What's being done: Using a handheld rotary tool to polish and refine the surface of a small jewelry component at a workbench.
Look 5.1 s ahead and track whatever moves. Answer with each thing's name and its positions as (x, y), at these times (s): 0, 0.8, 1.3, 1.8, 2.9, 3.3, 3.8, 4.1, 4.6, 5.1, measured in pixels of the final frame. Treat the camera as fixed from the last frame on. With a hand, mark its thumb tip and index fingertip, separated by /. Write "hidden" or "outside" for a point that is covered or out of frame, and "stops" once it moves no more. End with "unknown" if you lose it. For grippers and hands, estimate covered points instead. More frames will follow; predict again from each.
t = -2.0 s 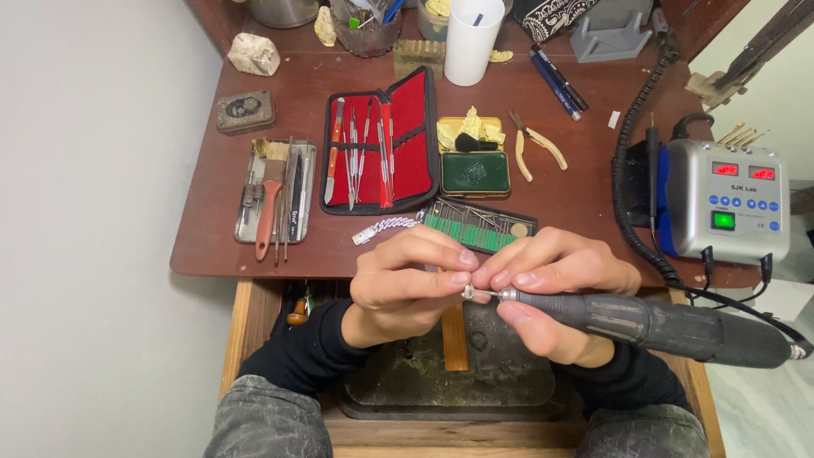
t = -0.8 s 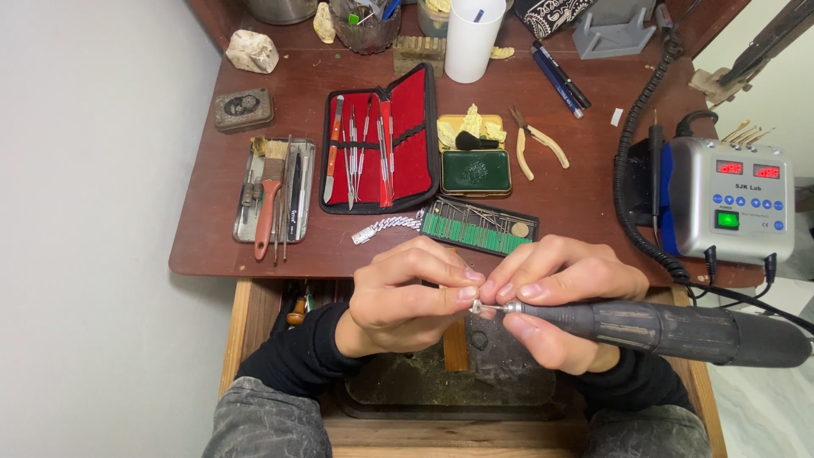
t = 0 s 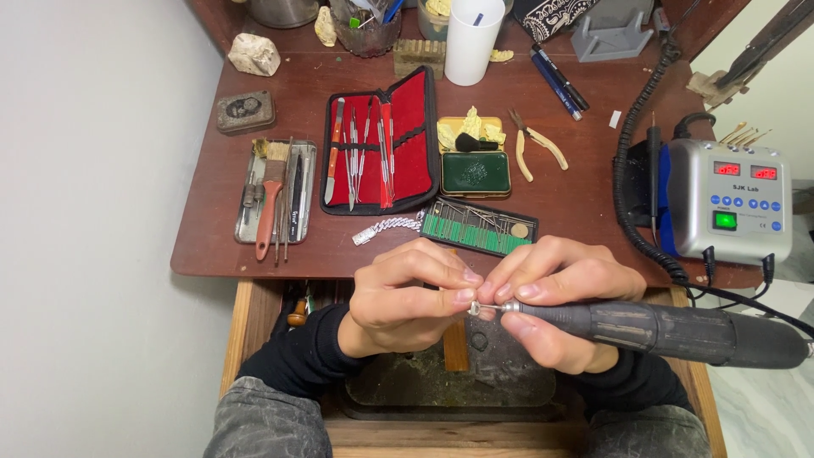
small silver teeth grill: (473, 308) (469, 305) (469, 308) (469, 307) (466, 297) (467, 298) (468, 298) (469, 299) (467, 293) (470, 290)

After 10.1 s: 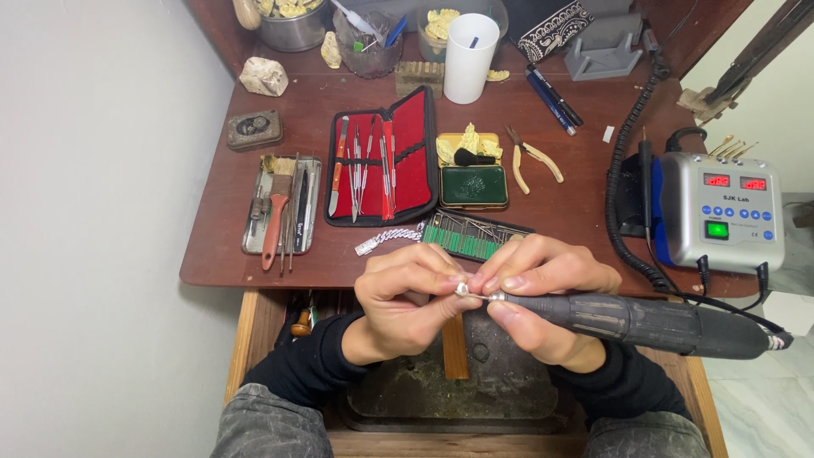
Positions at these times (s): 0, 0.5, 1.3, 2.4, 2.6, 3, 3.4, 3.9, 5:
dark gray rotary tool handpiece: (630, 321) (635, 326) (629, 336) (631, 344) stops
small silver teeth grill: (462, 290) (461, 279) stops
left hand: (478, 302)/(454, 292) (475, 300)/(457, 280) stops

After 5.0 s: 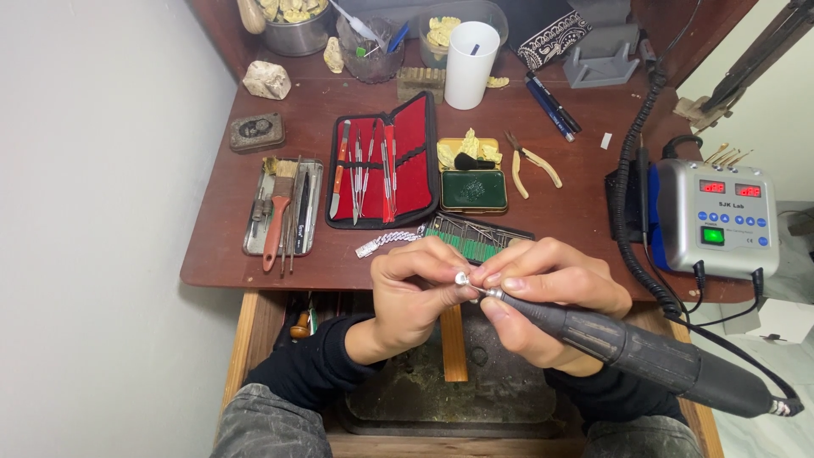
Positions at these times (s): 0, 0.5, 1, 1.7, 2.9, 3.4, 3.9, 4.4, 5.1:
dark gray rotary tool handpiece: (630, 349) (630, 349) (627, 347) (629, 349) (626, 358) (615, 348) (610, 358) stops
right hand: (490, 306)/(512, 288) (489, 305)/(511, 290) (488, 302)/(508, 287) (488, 302)/(511, 288) (495, 306)/(522, 293) (480, 304)/(504, 288) (471, 310)/(500, 293) stops

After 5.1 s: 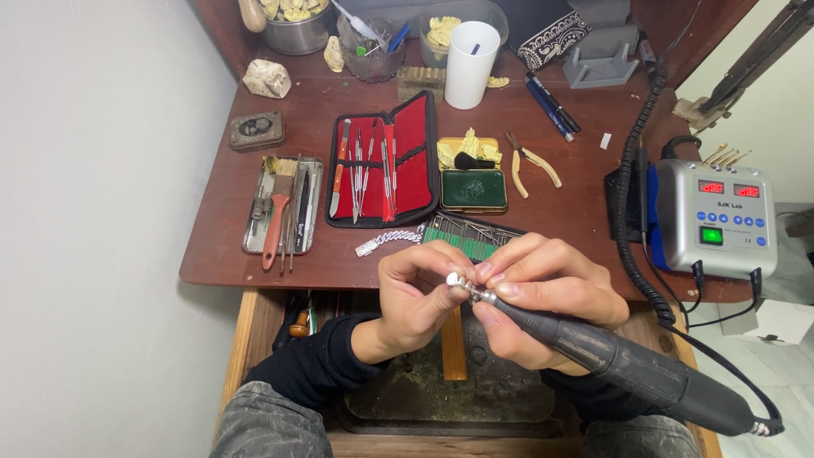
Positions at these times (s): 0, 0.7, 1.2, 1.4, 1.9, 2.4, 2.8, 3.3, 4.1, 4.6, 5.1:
dark gray rotary tool handpiece: (616, 359) (620, 333) (623, 329) (625, 329) (627, 330) (627, 333) (628, 351) (619, 365) (628, 334) (636, 335) (618, 296)
left hand: (464, 291)/(456, 278) (460, 289)/(458, 277) (459, 290)/(454, 276) (460, 290)/(458, 276) (463, 290)/(458, 278) (458, 296)/(457, 281) (461, 293)/(455, 279) (465, 284)/(443, 273) (459, 268)/(459, 270) (464, 299)/(462, 288) (461, 276)/(449, 266)
right hand: (475, 309)/(506, 294) (488, 302)/(510, 286) (483, 295)/(505, 284) (481, 296)/(503, 283) (483, 296)/(505, 286) (498, 302)/(518, 286) (503, 314)/(523, 296) (495, 314)/(522, 300) (514, 307)/(532, 294) (514, 313)/(530, 296) (492, 285)/(507, 271)

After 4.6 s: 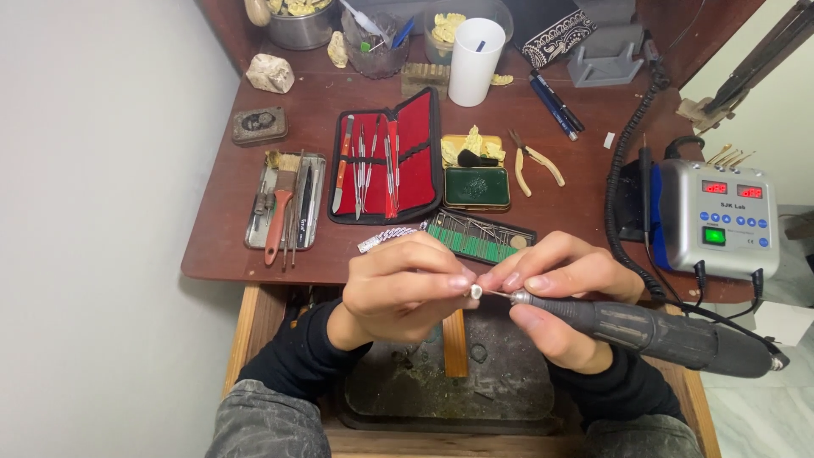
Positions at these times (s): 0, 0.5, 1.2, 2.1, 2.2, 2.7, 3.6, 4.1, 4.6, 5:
dark gray rotary tool handpiece: (641, 331) (623, 292) (605, 266) (607, 264) (607, 263) (607, 262) (608, 262) (608, 259) (605, 255) (603, 254)
small silver teeth grill: (474, 291) (459, 268) (440, 260) stops
left hand: (469, 294)/(467, 283) (466, 271)/(454, 261) (452, 255)/(446, 231) (451, 259)/(450, 240) (452, 259)/(448, 241) (450, 259)/(450, 239) (453, 263)/(453, 242) (453, 261)/(453, 240) (452, 258)/(449, 232) (449, 259)/(450, 230)
right hand: (519, 308)/(536, 291) (496, 280)/(512, 266) (485, 263)/(497, 252) stops

